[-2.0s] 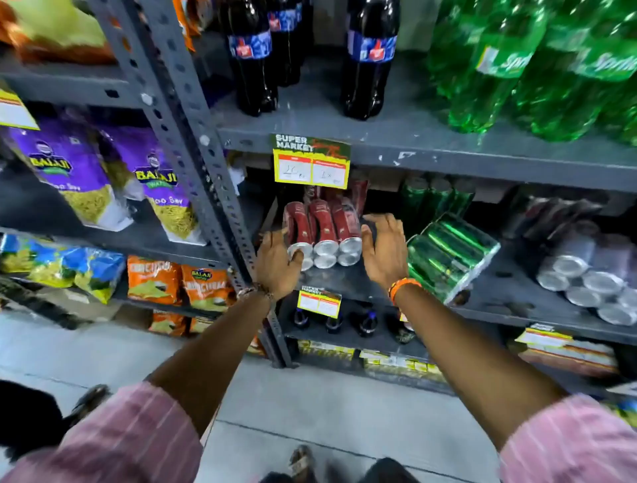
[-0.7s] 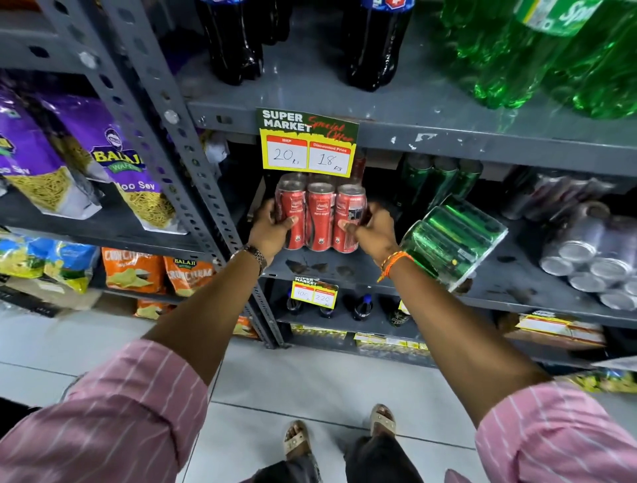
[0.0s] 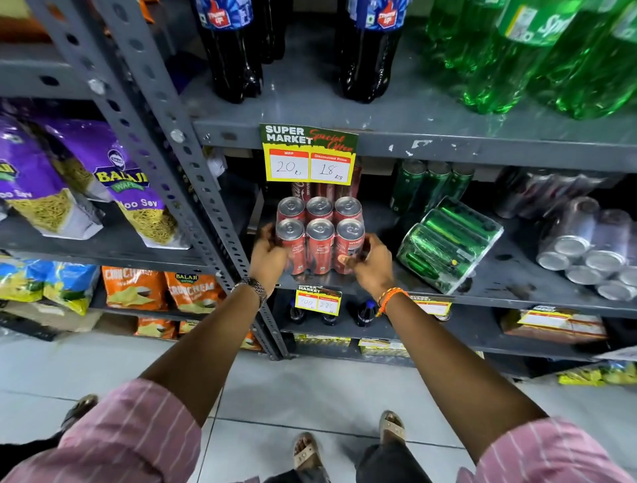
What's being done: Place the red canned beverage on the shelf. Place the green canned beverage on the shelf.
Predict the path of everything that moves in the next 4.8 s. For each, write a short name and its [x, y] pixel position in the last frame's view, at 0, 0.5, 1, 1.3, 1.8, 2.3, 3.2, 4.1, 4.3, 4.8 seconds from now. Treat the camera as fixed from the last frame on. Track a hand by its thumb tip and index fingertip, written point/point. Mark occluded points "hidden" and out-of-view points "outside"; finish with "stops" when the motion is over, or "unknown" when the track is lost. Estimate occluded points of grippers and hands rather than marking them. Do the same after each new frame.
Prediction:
red Coca-Cola can six-pack: [320, 235] [321, 235] [320, 233] [320, 232] [320, 232] [307, 233] [317, 227] stops
green Sprite can six-pack: [450, 244] [450, 244] [450, 244] [450, 244] [450, 244] [450, 244] [450, 244] [456, 244] [457, 243] [462, 229]
left hand: [292, 257]/[286, 234] [291, 204]/[294, 199] [290, 225]/[289, 220] [312, 178]/[313, 180] [316, 177]/[317, 176] [272, 195]/[269, 198] [296, 237]/[277, 229] [451, 241]/[440, 249] [448, 240]/[436, 245] [444, 244]/[421, 226]
right hand: [339, 259]/[354, 240] [346, 244]/[360, 227] [356, 219]/[361, 213] [334, 239]/[337, 233] [338, 260]/[333, 230] [351, 241]/[337, 216] [393, 222]/[381, 190] [457, 214]/[464, 214] [464, 214]/[467, 215] [479, 233]/[488, 214]

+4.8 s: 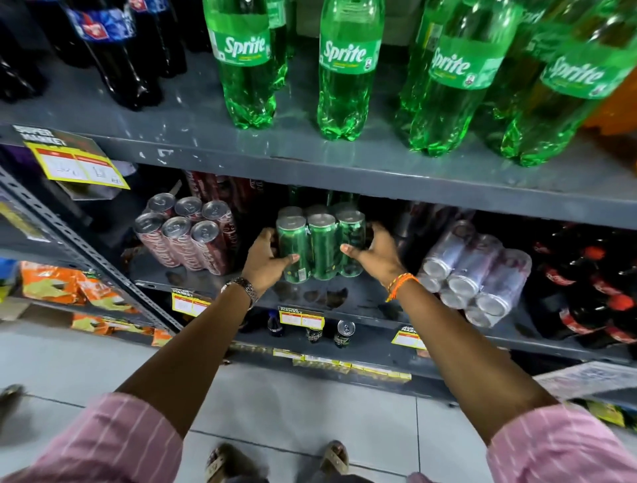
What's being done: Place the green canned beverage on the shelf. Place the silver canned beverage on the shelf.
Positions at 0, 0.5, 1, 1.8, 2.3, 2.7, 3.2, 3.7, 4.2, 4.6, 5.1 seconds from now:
green Sprite can six-pack: [320, 243] [322, 255] [324, 255] [326, 257] [328, 256] [314, 253] [312, 255] [300, 252] stops
silver Diet Coke can six-pack: [476, 273] [476, 273] [476, 273] [476, 273] [476, 273] [476, 273] [476, 273] [462, 268] [456, 271] [445, 264] [442, 264]
left hand: [298, 257]/[283, 237] [298, 279]/[283, 253] [291, 224]/[300, 217] [302, 227]/[303, 222] [320, 208]/[323, 216] [275, 229]/[284, 227] [268, 242]/[276, 233] [390, 242]/[388, 224] [460, 248]/[445, 260] [445, 257]/[436, 255] [437, 286]/[423, 264]
right hand: [340, 249]/[358, 230] [340, 277]/[360, 255] [349, 263]/[366, 259] [361, 239]/[365, 233] [334, 285]/[345, 259] [359, 262]/[350, 233] [357, 256]/[345, 230] [500, 266]/[501, 256] [500, 263]/[506, 282] [489, 265]/[499, 270] [479, 291]/[497, 271]

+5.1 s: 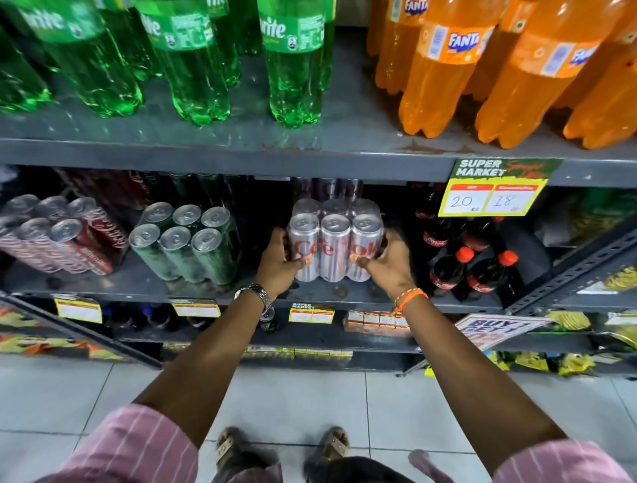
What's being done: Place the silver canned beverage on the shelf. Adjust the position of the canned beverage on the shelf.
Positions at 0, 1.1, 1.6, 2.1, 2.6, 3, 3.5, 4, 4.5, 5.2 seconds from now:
silver Diet Coke can six-pack: [335, 239] [331, 249] [328, 249] [332, 248] [328, 244] [328, 243] [330, 249] [330, 252] [330, 252] [335, 253]
left hand: [309, 259]/[295, 240] [293, 231]/[308, 224] [292, 228]/[300, 220] [308, 207]/[314, 206] [287, 246]/[286, 239] [306, 280]/[294, 249] [311, 282]/[292, 259] [310, 285]/[293, 261] [304, 286]/[291, 263] [164, 281]/[162, 259]
right hand: [350, 260]/[370, 239] [369, 244]/[372, 230] [363, 222]/[366, 214] [338, 269]/[355, 244] [375, 237]/[378, 230] [345, 275]/[358, 262] [352, 276]/[362, 261] [351, 280]/[363, 265] [349, 283]/[362, 265] [237, 279]/[250, 257]

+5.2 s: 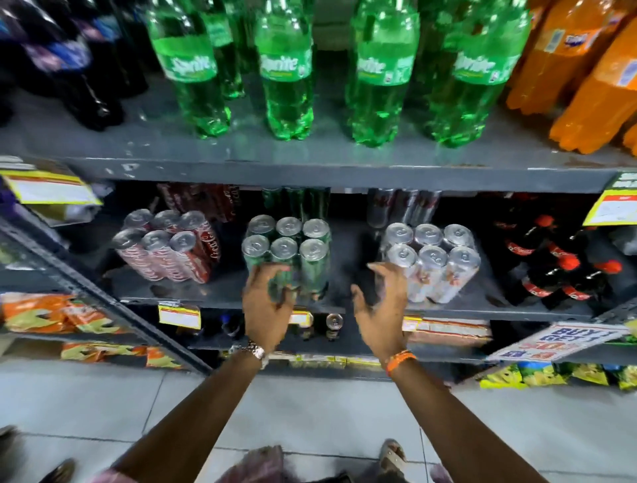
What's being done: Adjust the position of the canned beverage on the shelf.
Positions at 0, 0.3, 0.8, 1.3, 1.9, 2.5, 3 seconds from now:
red Coca-Cola can six-pack: [166, 245] [166, 245] [166, 245] [166, 245] [168, 245] [177, 248] [175, 255]
left hand: [287, 288]/[286, 267] [267, 286]/[249, 258] [261, 288]/[250, 271] [259, 289]/[247, 268] [151, 282]/[149, 265] [139, 276]/[127, 252] [135, 285]/[125, 265]
right hand: [356, 286]/[369, 265] [301, 273]/[318, 258] [306, 277]/[319, 262] [301, 280]/[323, 261] [190, 271]/[198, 245] [182, 268]/[195, 257] [181, 276]/[193, 263]

